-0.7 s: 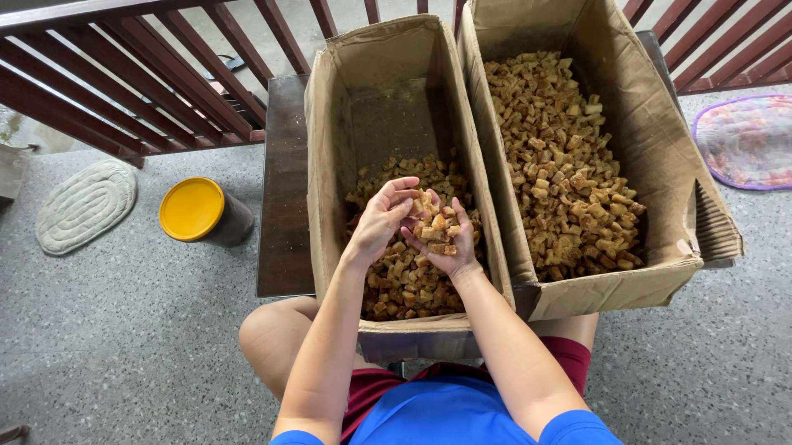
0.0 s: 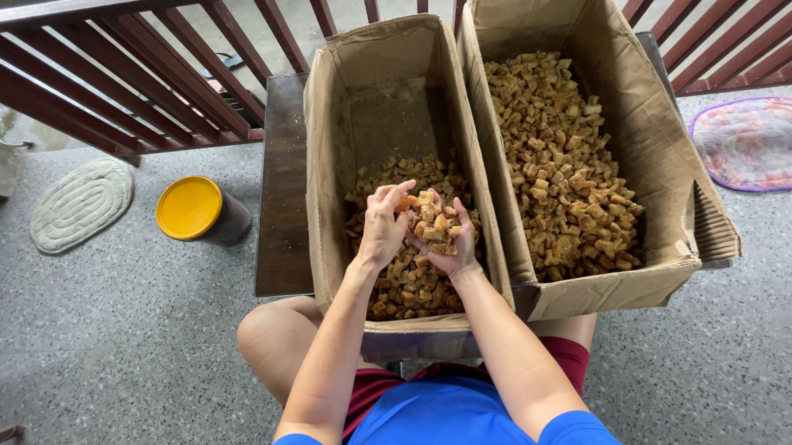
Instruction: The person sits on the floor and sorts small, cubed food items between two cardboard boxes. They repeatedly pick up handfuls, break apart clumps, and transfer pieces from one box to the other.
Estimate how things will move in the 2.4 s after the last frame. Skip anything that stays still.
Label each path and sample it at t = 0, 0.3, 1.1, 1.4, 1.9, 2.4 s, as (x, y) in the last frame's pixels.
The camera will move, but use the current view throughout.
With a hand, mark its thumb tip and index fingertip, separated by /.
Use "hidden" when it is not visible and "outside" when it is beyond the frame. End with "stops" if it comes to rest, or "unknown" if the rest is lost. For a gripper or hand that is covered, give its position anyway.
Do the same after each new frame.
left hand: (408, 216)/(413, 182) (417, 211)/(406, 181) (398, 263)/(399, 238) (413, 223)/(414, 209) (419, 211)/(421, 196) (412, 210)/(414, 191)

